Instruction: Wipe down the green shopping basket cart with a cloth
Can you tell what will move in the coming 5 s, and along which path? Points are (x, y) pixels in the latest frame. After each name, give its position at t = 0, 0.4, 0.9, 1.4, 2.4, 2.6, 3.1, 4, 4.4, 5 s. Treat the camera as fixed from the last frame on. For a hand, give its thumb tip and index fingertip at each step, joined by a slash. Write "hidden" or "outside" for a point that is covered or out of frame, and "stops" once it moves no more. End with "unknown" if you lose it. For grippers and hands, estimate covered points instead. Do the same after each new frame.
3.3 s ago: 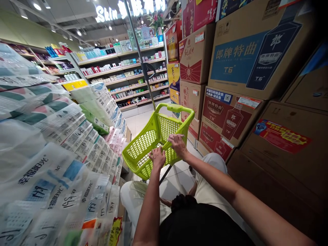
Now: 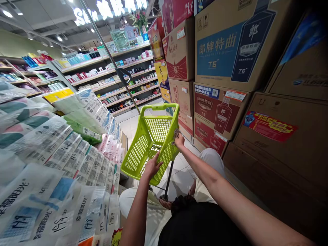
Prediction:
green shopping basket cart: (151, 143) (152, 141) (151, 141) (150, 140) (151, 137) (151, 140) (153, 144) (157, 149) (160, 149) (160, 149)
small pinkish-grey cloth: (176, 134) (178, 134) (175, 134) (169, 128) (175, 109) (174, 108) (166, 110) (157, 114) (145, 119) (149, 118)
left hand: (161, 161)/(160, 151) (164, 162)/(162, 150) (161, 161)/(160, 149) (160, 162)/(159, 149) (159, 158)/(158, 146) (163, 159)/(162, 147) (170, 155)/(165, 146) (139, 142)/(138, 141) (141, 142)/(140, 139) (140, 135)/(139, 125)
right hand: (175, 136)/(175, 131) (175, 136)/(176, 132) (173, 139)/(174, 133) (170, 132)/(166, 127) (171, 116)/(171, 116) (171, 116)/(171, 116) (165, 114)/(165, 116) (156, 119)/(154, 118) (146, 121)/(143, 122) (149, 122)/(145, 122)

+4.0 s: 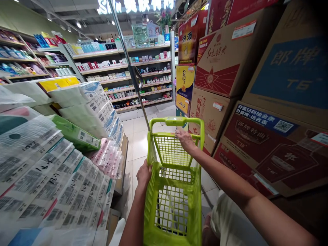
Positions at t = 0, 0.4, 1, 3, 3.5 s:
green shopping basket cart: (174, 181) (178, 181) (180, 184) stops
small pinkish-grey cloth: (179, 131) (162, 133) (168, 133) (174, 152) (176, 142)
left hand: (151, 166)/(149, 162) (153, 167)/(151, 160) (153, 155)/(153, 141) (152, 159)/(152, 141) (152, 158)/(152, 141)
right hand: (178, 137)/(174, 135) (163, 137)/(158, 136) (167, 139)/(162, 138) (175, 154)/(170, 157) (179, 152)/(173, 153)

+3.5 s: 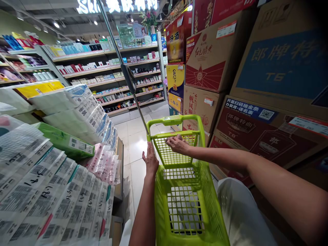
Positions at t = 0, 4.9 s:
right hand: (177, 149)/(171, 151) (170, 145)/(164, 141)

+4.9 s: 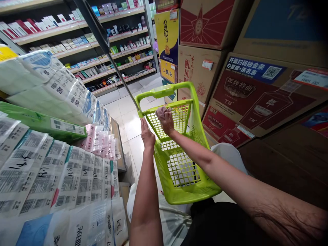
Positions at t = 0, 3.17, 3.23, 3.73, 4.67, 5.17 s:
green shopping basket cart: (177, 146) (162, 154) (162, 154) (166, 152) (167, 136) (168, 136)
small pinkish-grey cloth: (161, 112) (181, 135) (180, 135) (187, 120) (207, 102) (218, 97)
right hand: (163, 119)/(157, 115) (181, 135)/(178, 134) (182, 136)/(179, 135) (190, 120)/(186, 120) (206, 111)/(205, 100) (217, 101)/(220, 90)

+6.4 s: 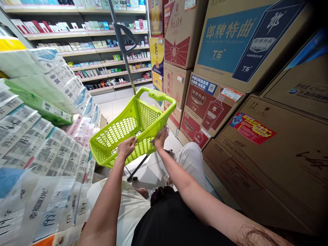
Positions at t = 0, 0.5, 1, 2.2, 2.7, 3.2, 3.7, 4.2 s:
green shopping basket cart: (133, 129) (131, 130) (131, 130) (136, 132) (139, 131) (138, 130) (142, 131) (144, 132)
small pinkish-grey cloth: (161, 134) (161, 130) (156, 135) (170, 105) (178, 102) (169, 111) (159, 121) (164, 123)
left hand: (136, 140)/(135, 140) (136, 140)/(135, 140) (137, 140)/(136, 141) (142, 140)/(142, 142) (145, 139)/(144, 141) (133, 144)/(135, 144) (130, 150)/(132, 146) (124, 157)/(120, 152)
right hand: (160, 134)/(165, 126) (156, 134)/(160, 126) (157, 134)/(159, 128) (168, 112)/(164, 108) (177, 103)/(172, 103) unknown

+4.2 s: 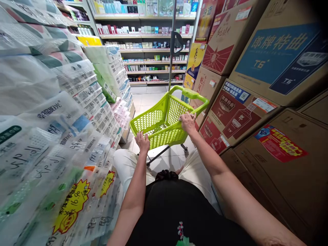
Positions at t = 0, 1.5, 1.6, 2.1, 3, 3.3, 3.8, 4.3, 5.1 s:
small pinkish-grey cloth: (186, 118) (162, 129) (162, 129) (154, 137) (153, 141) (165, 134) (172, 130) (188, 117) (188, 120)
right hand: (180, 124)/(176, 121) (163, 135)/(158, 132) (162, 134)/(157, 130) (155, 140)/(151, 134) (156, 143)/(151, 139) (164, 138)/(161, 132) (173, 129)/(171, 123) (185, 120)/(182, 116) (187, 124)/(186, 118)

